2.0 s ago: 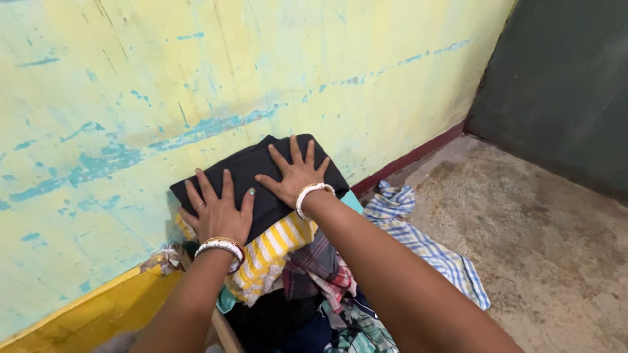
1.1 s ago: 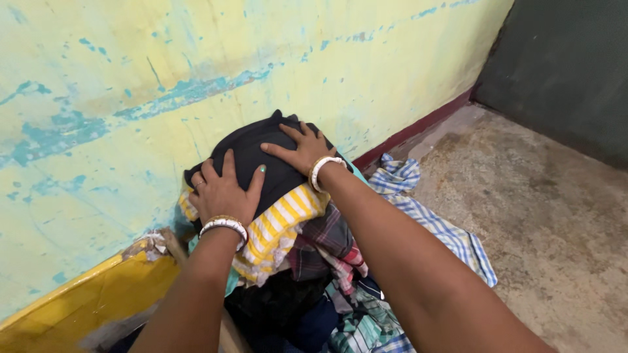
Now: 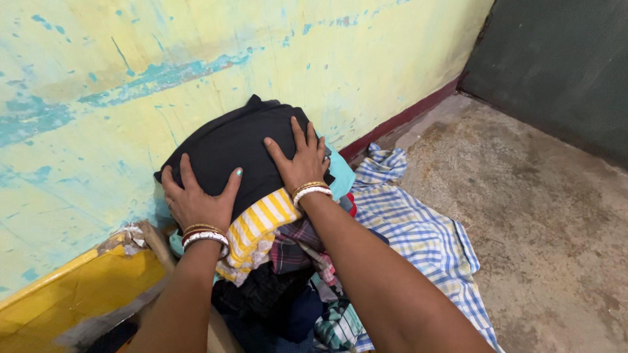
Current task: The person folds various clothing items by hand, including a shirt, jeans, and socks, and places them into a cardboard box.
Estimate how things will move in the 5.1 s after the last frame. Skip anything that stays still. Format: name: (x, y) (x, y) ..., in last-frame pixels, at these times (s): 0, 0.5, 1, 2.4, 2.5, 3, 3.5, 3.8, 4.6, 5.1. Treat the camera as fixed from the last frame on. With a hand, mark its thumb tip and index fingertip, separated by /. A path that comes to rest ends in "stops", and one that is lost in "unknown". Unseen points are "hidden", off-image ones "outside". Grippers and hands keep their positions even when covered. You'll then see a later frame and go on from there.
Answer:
left hand: (239, 173)/(183, 155) (233, 178)/(178, 156) (236, 186)/(177, 160) (81, 343)/(59, 316) outside/(57, 337) outside outside outside/(61, 351) outside outside
right hand: (264, 145)/(294, 118) (240, 177)/(281, 133) (246, 180)/(282, 135) outside/(48, 325) outside/(48, 343) outside (117, 342)/(113, 340) (87, 329)/(88, 322) outside outside

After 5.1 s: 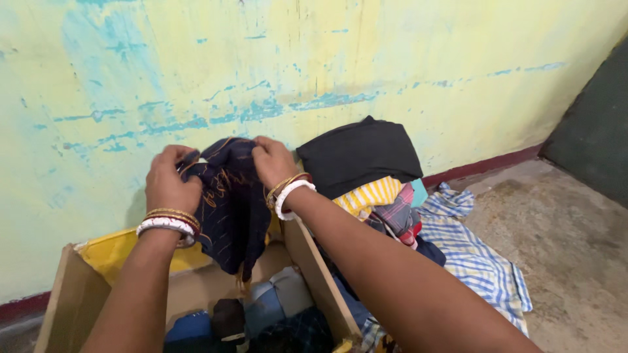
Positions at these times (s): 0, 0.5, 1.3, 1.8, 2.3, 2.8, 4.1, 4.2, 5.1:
navy garment with orange trim and lettering: (231, 203) (252, 203) (248, 193) (253, 200) (252, 197) (255, 199) (248, 191) stops
left hand: (192, 173)/(189, 152) (196, 172)/(187, 174) (229, 156)/(233, 157) (227, 166)/(229, 156) (223, 157)/(228, 145) (251, 196)/(255, 190) (231, 176)/(234, 171) (226, 176)/(227, 171) (229, 177)/(217, 172)
right hand: (257, 146)/(252, 143) (287, 144)/(281, 141) (253, 162)/(249, 158) (254, 164)/(246, 154) (239, 176)/(238, 166) (259, 151)/(254, 149) (255, 159)/(248, 160) (253, 159)/(245, 165) (264, 149)/(253, 161)

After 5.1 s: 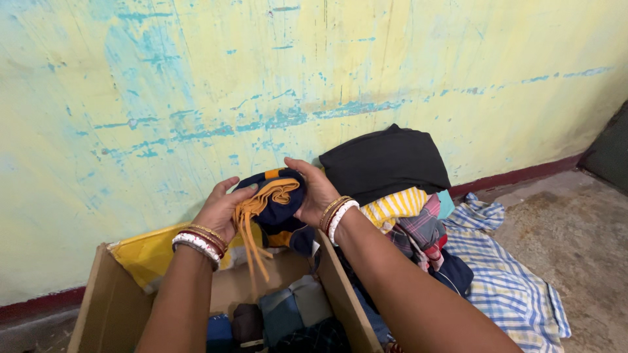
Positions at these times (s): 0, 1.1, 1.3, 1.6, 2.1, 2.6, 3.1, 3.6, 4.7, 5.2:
navy garment with orange trim and lettering: (275, 201) (269, 218) (269, 221) (271, 224) (270, 217) (277, 207) (260, 209) (255, 208) (261, 209) (262, 225)
left hand: (251, 186)/(240, 180) (243, 192)/(250, 194) (248, 193)/(254, 195) (236, 173)/(255, 188) (242, 168)/(264, 186) (255, 216)/(263, 181) (255, 196)/(257, 186) (223, 184)/(234, 181) (242, 206)/(247, 190) (236, 187)/(246, 189)
right hand: (287, 159)/(276, 171) (282, 184)/(283, 187) (278, 184)/(282, 182) (261, 182)/(274, 179) (268, 196)/(276, 170) (281, 173)/(286, 155) (275, 162)/(269, 155) (263, 193)/(267, 175) (278, 192)/(269, 170) (277, 184)/(281, 187)

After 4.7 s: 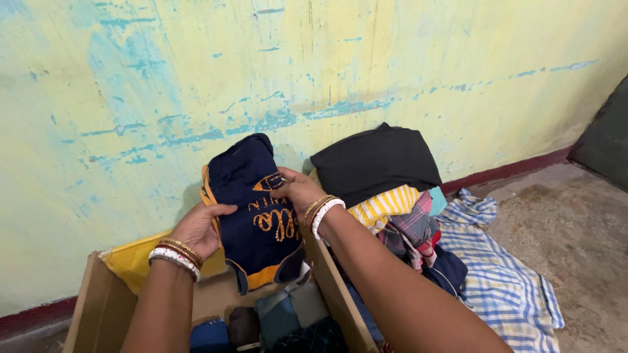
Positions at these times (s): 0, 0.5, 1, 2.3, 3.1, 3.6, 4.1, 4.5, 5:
navy garment with orange trim and lettering: (255, 211) (257, 227) (248, 223) (268, 213) (265, 204) (255, 221) (253, 225) (250, 205) (241, 199)
left hand: (235, 208)/(240, 192) (229, 189)/(239, 192) (224, 190)/(233, 185) (258, 196)/(268, 195) (252, 190)/(251, 183) (239, 191)/(239, 191) (230, 190)/(231, 189) (223, 196)/(248, 200) (195, 188)/(240, 183)
right hand: (272, 193)/(261, 171) (271, 185)/(275, 188) (269, 183)/(256, 173) (282, 191)/(268, 174) (268, 185)/(265, 158) (263, 206)/(251, 169) (261, 202)/(240, 181) (261, 187)/(253, 163) (254, 184)/(247, 153)

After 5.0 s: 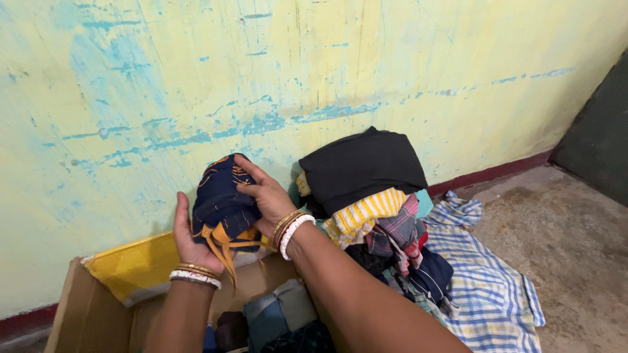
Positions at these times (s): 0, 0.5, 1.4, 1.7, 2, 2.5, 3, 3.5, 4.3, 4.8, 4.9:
navy garment with orange trim and lettering: (226, 203) (229, 201) (241, 195) (253, 191) (267, 187) (308, 173) (347, 146) (355, 148) stops
left hand: (179, 193)/(225, 186) (200, 194)/(223, 184) (210, 192)/(233, 182) (225, 186)/(246, 182) (242, 186)/(240, 172) (304, 172)/(298, 151) (351, 151)/(336, 130) (355, 145)/(350, 128) (358, 158)/(346, 141) stops
right hand: (239, 188)/(233, 157) (245, 190)/(241, 157) (255, 182)/(251, 178) (267, 177)/(265, 171) (280, 174)/(287, 162) (326, 159)/(333, 134) (378, 139)/(363, 120) (358, 142)/(358, 127) (364, 141)/(362, 139) (368, 143)/(370, 135) (367, 144)/(371, 136)

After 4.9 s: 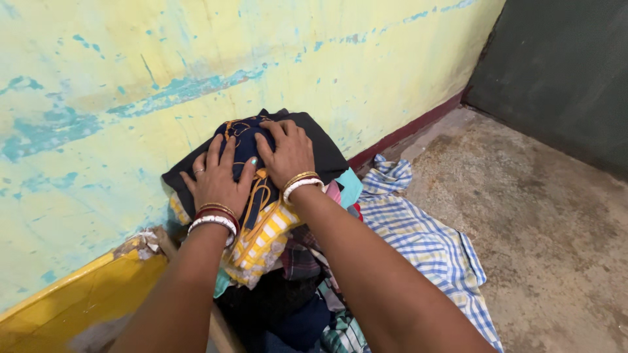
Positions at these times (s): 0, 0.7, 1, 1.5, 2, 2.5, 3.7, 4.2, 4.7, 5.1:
left hand: (253, 165)/(231, 141) (179, 212)/(159, 177) (135, 271)/(117, 237) outside/(115, 346) outside outside outside outside outside outside
right hand: (257, 138)/(263, 124) (175, 191)/(169, 168) (124, 265)/(114, 243) outside outside outside outside outside outside outside

